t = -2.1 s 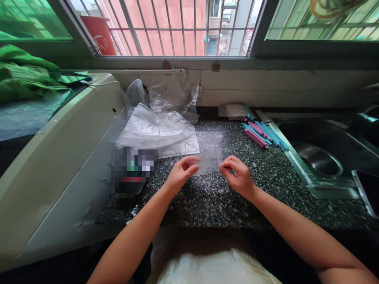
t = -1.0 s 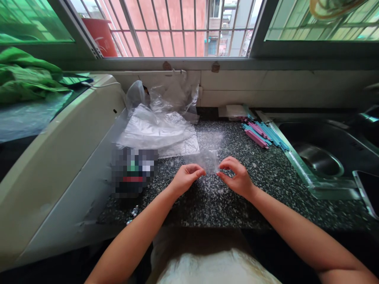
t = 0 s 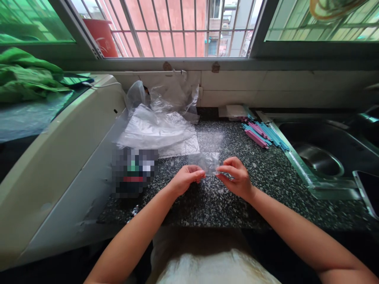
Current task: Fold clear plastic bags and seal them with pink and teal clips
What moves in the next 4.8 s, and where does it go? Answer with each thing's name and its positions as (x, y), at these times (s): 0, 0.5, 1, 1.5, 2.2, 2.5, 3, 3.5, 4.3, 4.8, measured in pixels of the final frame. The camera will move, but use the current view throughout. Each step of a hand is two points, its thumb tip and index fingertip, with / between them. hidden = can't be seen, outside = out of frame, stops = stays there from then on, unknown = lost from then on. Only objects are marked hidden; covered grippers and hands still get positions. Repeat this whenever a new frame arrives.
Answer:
small clear plastic bag: (205, 163) (210, 169) (211, 174) (211, 181) (206, 184) (207, 189) (206, 187) (206, 182) (208, 178) (210, 169)
left hand: (207, 172)/(202, 178) (201, 167)/(197, 161) (211, 175)/(213, 175) (211, 176)/(212, 180) (206, 177)/(207, 181) (208, 179)/(208, 184) (206, 177)/(206, 182) (205, 173)/(205, 178) (206, 173)/(206, 176) (200, 169)/(197, 174)
right hand: (219, 173)/(216, 171) (221, 170)/(220, 174) (216, 175)/(215, 174) (215, 178)/(217, 182) (215, 181)/(211, 181) (213, 180)/(213, 183) (214, 180)/(213, 180) (215, 177)/(216, 177) (213, 178)/(212, 178) (224, 166)/(224, 170)

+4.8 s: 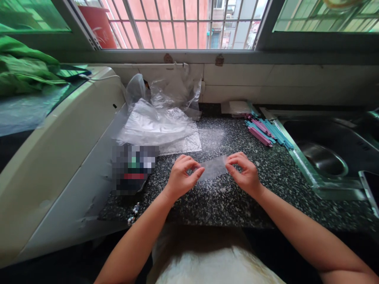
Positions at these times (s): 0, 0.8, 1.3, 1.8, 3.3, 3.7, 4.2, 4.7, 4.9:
small clear plastic bag: (213, 167) (203, 192) (202, 181) (205, 183) (208, 176) (205, 178) stops
pink sealing clip: (260, 134) (260, 134) (260, 134) (260, 134) (262, 131) (257, 129) (225, 142) (215, 161) (213, 163)
left hand: (203, 167)/(200, 172) (211, 175)/(207, 179) (203, 165)/(200, 171) (208, 168)/(204, 174) (209, 170)/(210, 169) (208, 168)/(207, 171) (203, 163)/(203, 166) (203, 165)/(206, 167) (201, 167)/(204, 166)
right hand: (227, 164)/(228, 168) (215, 177)/(217, 181) (218, 173)/(219, 178) (217, 174)/(220, 178) (261, 134)/(265, 134) (250, 129)/(255, 130) (229, 142)/(232, 140) (222, 165)/(224, 162) (222, 168)/(223, 166)

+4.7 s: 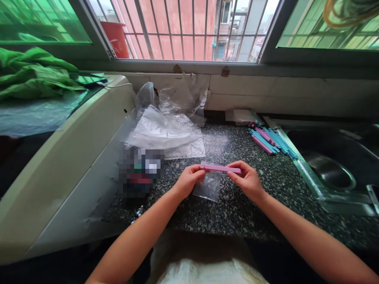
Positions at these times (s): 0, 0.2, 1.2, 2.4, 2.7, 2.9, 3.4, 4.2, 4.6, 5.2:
small clear plastic bag: (207, 183) (207, 182) (206, 186) (201, 183) (199, 182) (199, 181) (200, 180) (207, 180) stops
pink sealing clip: (220, 168) (219, 170) (214, 174) (228, 173) (231, 174) (231, 172) (228, 171) (230, 168) (226, 171) (225, 171)
left hand: (207, 171)/(210, 173) (206, 173)/(208, 172) (205, 164)/(203, 176) (196, 159)/(196, 170) (194, 158)/(193, 169) (193, 158)/(192, 168) (195, 159)/(193, 173) (208, 170)/(207, 170) stops
right hand: (226, 172)/(228, 169) (226, 175)/(227, 173) (222, 178)/(225, 180) (233, 173)/(234, 173) (235, 175)/(236, 173) (235, 173)/(233, 172) (228, 172)/(227, 172) (230, 168)/(230, 170) (226, 173)/(225, 174) (226, 174)/(225, 173)

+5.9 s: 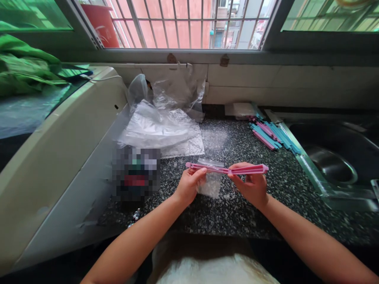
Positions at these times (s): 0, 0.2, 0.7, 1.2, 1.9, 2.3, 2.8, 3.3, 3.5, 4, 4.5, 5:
small clear plastic bag: (210, 180) (210, 181) (211, 179) (212, 178) (210, 180) (208, 180) (212, 197) (210, 196) (209, 196) (208, 195) (208, 184) (214, 180)
pink sealing clip: (227, 171) (226, 171) (211, 169) (208, 170) (206, 169) (205, 170) (218, 185) (215, 182) (215, 180) (214, 180) (211, 174) (215, 165)
left hand: (208, 169)/(207, 173) (207, 169)/(207, 174) (207, 172)/(209, 173) (210, 173)/(211, 175) (211, 175)/(207, 177) (207, 170)/(202, 179) (220, 182)/(213, 189) (219, 182)/(216, 185) (217, 179)/(213, 183) (213, 174)/(207, 182) (208, 169)/(205, 174) (213, 175)/(209, 179)
right hand: (231, 174)/(233, 173) (232, 174)/(232, 174) (232, 175)/(227, 168) (230, 176)/(225, 169) (228, 176)/(220, 171) (227, 178)/(220, 174) (218, 179)/(220, 183) (217, 184)/(222, 188) (216, 186)/(225, 191) (216, 186)/(223, 191) (219, 181)/(228, 187) (224, 175)/(232, 182)

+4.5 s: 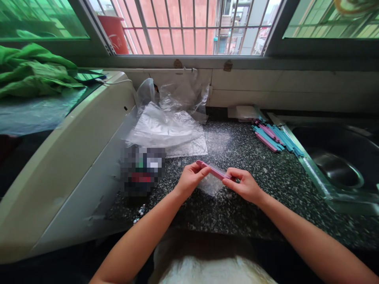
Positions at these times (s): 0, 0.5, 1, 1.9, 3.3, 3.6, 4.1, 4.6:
small clear plastic bag: (211, 181) (217, 179) (214, 183) (220, 168) (244, 111) stops
pink sealing clip: (214, 172) (218, 164) (214, 170) (223, 158) hidden (254, 111) stops
left hand: (211, 167)/(208, 172) (216, 173)/(212, 178) (217, 173)/(212, 175) (229, 157)/(222, 160) (244, 117)/(238, 117) (208, 115)/(205, 115) (188, 126)/(185, 123) (191, 120)/(190, 117)
right hand: (222, 179)/(230, 185) (227, 174)/(235, 180) (225, 177)/(232, 182) (233, 166)/(235, 166) unknown

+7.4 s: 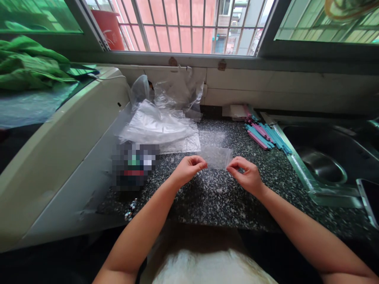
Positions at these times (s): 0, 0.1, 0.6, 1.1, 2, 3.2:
small clear plastic bag: (216, 159) (216, 158) (218, 162) (221, 168) (212, 183) (211, 185)
left hand: (209, 164)/(205, 168) (209, 163)/(204, 167) (213, 168)/(214, 167) (212, 167)/(213, 169) (215, 168)/(210, 173) (217, 173)/(213, 176)
right hand: (228, 167)/(230, 171) (229, 166)/(231, 172) (228, 167)/(231, 173) (229, 169)/(228, 165) (222, 173)/(227, 179) (224, 174)/(226, 179)

